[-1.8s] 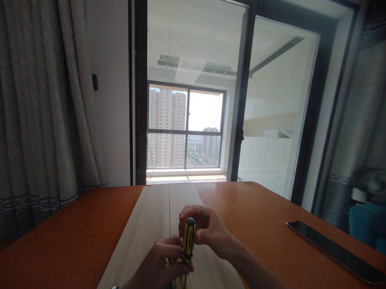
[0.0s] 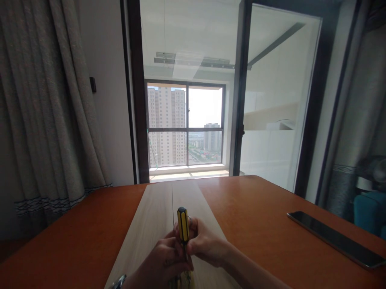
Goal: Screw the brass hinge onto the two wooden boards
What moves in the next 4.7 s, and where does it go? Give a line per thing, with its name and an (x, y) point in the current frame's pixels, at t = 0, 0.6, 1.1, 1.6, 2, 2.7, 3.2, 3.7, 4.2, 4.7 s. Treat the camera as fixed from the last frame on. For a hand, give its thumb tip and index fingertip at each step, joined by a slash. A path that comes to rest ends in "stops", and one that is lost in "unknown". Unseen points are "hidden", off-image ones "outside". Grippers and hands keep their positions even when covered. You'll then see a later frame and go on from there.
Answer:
left hand: (191, 271)/(192, 275) (191, 274)/(192, 279) (192, 279)/(191, 279) (191, 280)/(188, 281) (191, 279)/(190, 278) (192, 279)/(189, 282) (192, 277)/(186, 284) (193, 277)/(183, 286) (193, 280)/(190, 282) (194, 279)/(185, 288)
right hand: (188, 262)/(174, 238) (189, 256)/(174, 236) (185, 253)/(175, 233) (187, 249)/(176, 237) (185, 243)/(173, 234) (185, 249)/(172, 237) (182, 252)/(175, 241) (185, 248)/(172, 239) (184, 245)/(169, 222) (182, 248)/(175, 232)

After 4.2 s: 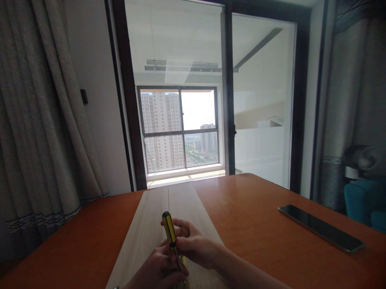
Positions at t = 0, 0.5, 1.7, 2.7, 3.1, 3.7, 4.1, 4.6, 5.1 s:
left hand: (188, 279)/(186, 281) (188, 278)/(182, 288) (184, 283)/(186, 280) (184, 273)/(182, 277) (185, 277)/(185, 277) (187, 281)/(183, 282) (186, 279)/(182, 287) (187, 280)/(183, 286) (190, 279)/(184, 288)
right hand: (177, 246)/(164, 225) (175, 249)/(169, 234) (180, 244)/(167, 237) (177, 246)/(166, 236) (178, 241)/(170, 234) (179, 247)/(170, 234) (180, 248)/(169, 235) (179, 242)/(167, 232) (178, 247)/(170, 233)

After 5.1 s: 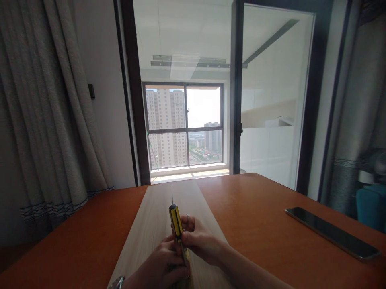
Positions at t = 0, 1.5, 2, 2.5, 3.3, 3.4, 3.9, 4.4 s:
left hand: (193, 274)/(187, 282) (192, 275)/(184, 282) (191, 275)/(185, 282) (189, 275)/(185, 278) (189, 278)/(188, 278) (188, 277)/(188, 276) (189, 277)/(191, 273) (187, 265)/(191, 268)
right hand: (182, 242)/(174, 228) (181, 239)/(172, 227) (182, 237)/(173, 234) (183, 233)/(171, 230) (184, 234)/(171, 232) (183, 240)/(172, 236) (182, 228)/(171, 231) (184, 231)/(173, 230)

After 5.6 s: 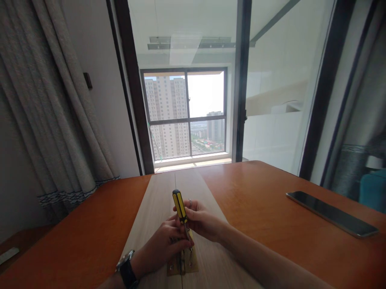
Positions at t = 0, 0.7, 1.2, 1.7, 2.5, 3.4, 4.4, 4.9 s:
right hand: (186, 212)/(175, 212) (185, 215)/(175, 212) (185, 223)/(175, 213) (186, 215)/(174, 212) (186, 220)/(176, 212) (186, 219)/(177, 215) (186, 215)/(176, 216) (186, 207)/(174, 211)

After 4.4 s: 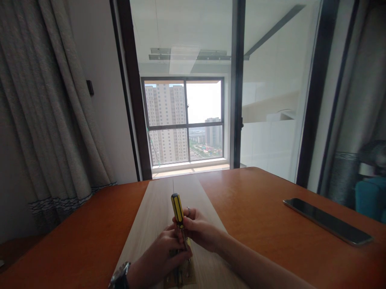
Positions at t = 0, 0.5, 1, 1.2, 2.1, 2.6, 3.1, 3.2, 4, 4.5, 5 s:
right hand: (184, 223)/(174, 224) (184, 214)/(172, 218) (184, 221)/(172, 218) (183, 216)/(171, 219) (185, 223)/(170, 213) (184, 216)/(171, 220) (185, 222)/(175, 221) (185, 222)/(173, 215) (186, 224)/(177, 224) (185, 214)/(178, 225) (185, 227)/(174, 221)

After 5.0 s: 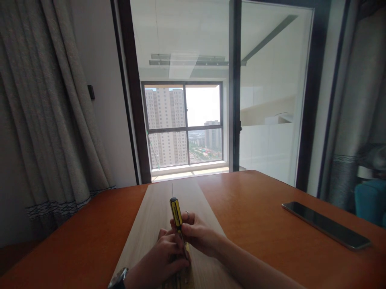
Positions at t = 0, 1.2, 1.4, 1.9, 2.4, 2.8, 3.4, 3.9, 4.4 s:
yellow and black screwdriver: (179, 226) (177, 221) (177, 221) (178, 223) (178, 220) (179, 218) (182, 216) (180, 217) (185, 217)
right hand: (183, 230)/(172, 224) (180, 219)/(172, 217) (182, 218)/(172, 219) (179, 227)/(174, 220) (179, 223)/(172, 217) (181, 218)/(171, 214) (181, 215)/(179, 217) (182, 212)/(174, 210) (181, 213)/(175, 210)

